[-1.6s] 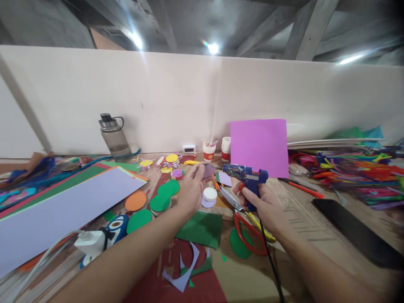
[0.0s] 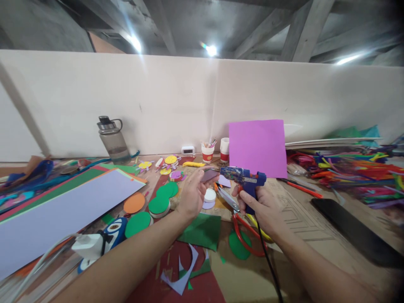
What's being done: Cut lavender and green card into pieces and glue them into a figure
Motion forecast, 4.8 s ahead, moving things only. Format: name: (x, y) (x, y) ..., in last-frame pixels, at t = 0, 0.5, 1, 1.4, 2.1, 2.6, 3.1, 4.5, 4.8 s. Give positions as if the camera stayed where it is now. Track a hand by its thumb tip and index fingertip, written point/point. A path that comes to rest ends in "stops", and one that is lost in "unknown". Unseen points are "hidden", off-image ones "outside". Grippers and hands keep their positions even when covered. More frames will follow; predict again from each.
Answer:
blue hot glue gun: (247, 178) (247, 178) (247, 178) (247, 180) (247, 180) (248, 180) (249, 181) (263, 181) (260, 165)
left hand: (204, 170)/(211, 167) (205, 171)/(212, 169) (205, 171)/(214, 168) (206, 171)/(214, 169) (206, 171)/(214, 169) (208, 172)/(215, 169) (209, 171)/(208, 170) (213, 180)/(211, 177) (210, 183)/(211, 181)
right hand: (239, 191)/(236, 195) (239, 191)/(236, 196) (238, 192)/(237, 196) (237, 192)/(236, 196) (238, 192)/(237, 195) (239, 192)/(237, 195) (239, 193)/(238, 197) (260, 188)/(264, 190) (256, 174)/(255, 174)

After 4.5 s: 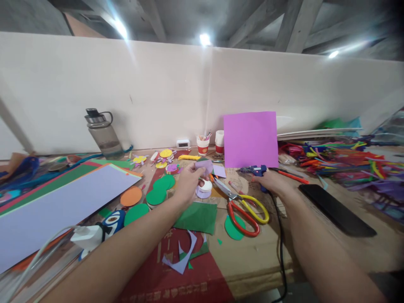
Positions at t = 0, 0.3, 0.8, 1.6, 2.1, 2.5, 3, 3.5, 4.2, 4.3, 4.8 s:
blue hot glue gun: (256, 171) (253, 155) (242, 164) (239, 165) (240, 165) (237, 167) (238, 166) (239, 164) (243, 162) (244, 161) (241, 164)
right hand: (252, 178)/(257, 179) (249, 164)/(248, 164) (239, 174)/(238, 177) (240, 175)/(237, 177) (239, 175)/(237, 179) (238, 178)/(240, 181) (237, 177)/(236, 179) (238, 176)/(237, 178) (240, 173)/(240, 174) (241, 174)/(241, 173) (238, 175)/(238, 178)

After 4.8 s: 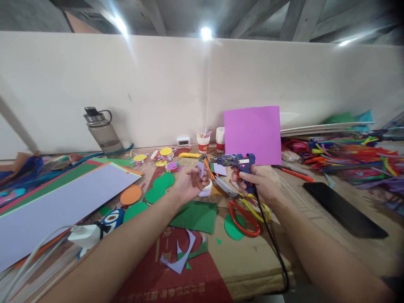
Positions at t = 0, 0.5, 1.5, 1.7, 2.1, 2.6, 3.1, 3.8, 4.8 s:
blue hot glue gun: (241, 162) (242, 160) (262, 176) (264, 179) (267, 181) stops
small lavender and green card piece: (201, 169) (205, 167) (204, 165) (200, 167) (193, 164) (203, 172) (213, 166) (214, 170) (213, 167)
small green-topped disc: hidden hidden hidden (193, 181) (193, 181) (193, 179) (194, 177) (201, 176) (204, 175)
left hand: (201, 172)/(200, 170) (209, 170)/(207, 167) (205, 166)/(203, 166) (200, 164)/(196, 166) (193, 165)/(189, 167) (202, 174)/(199, 178) (193, 184)/(193, 174) (198, 181)/(195, 169) (205, 181)/(201, 173)

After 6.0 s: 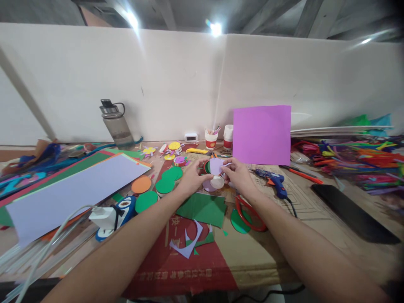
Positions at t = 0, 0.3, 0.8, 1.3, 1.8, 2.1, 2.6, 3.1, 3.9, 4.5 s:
small lavender and green card piece: (217, 167) (216, 167) (215, 166) (214, 166) (214, 167) (213, 168) (212, 168) (217, 164) (220, 158) (193, 159)
small green-topped disc: (209, 167) (208, 168) (208, 167) (207, 166) (206, 167) (206, 167) (205, 167) (206, 165) (201, 170) (198, 172)
left hand: (213, 176)/(210, 161) (214, 178)/(211, 161) (216, 177)/(211, 159) (215, 178)/(211, 159) (214, 178)/(212, 157) (215, 178)/(211, 157) (215, 177)/(212, 159) (214, 174)/(209, 155) (208, 165)/(205, 161) (198, 160)/(194, 158)
right hand: (221, 167)/(222, 165) (220, 168)/(221, 167) (220, 166)/(223, 169) (220, 168)/(224, 170) (217, 170)/(223, 172) (218, 170)/(222, 172) (218, 170)/(221, 173) (218, 166)/(225, 170) (222, 162)/(227, 166) (230, 169)/(233, 173)

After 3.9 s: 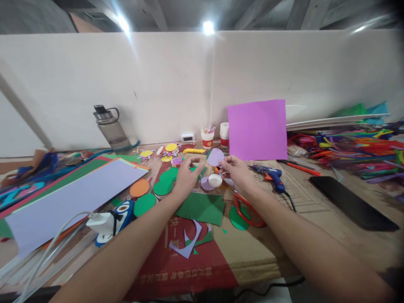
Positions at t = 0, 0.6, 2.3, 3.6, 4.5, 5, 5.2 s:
red and yellow handled scissors: (242, 201) (242, 201) hidden (220, 177) stops
small lavender and green card piece: (215, 157) (189, 160) (191, 162) (197, 160) stops
left hand: (205, 164)/(202, 160) (194, 161)/(190, 159) (195, 163)/(191, 161) (205, 165)/(199, 160) stops
right hand: (218, 161)/(223, 164) (227, 168)/(230, 171) unknown

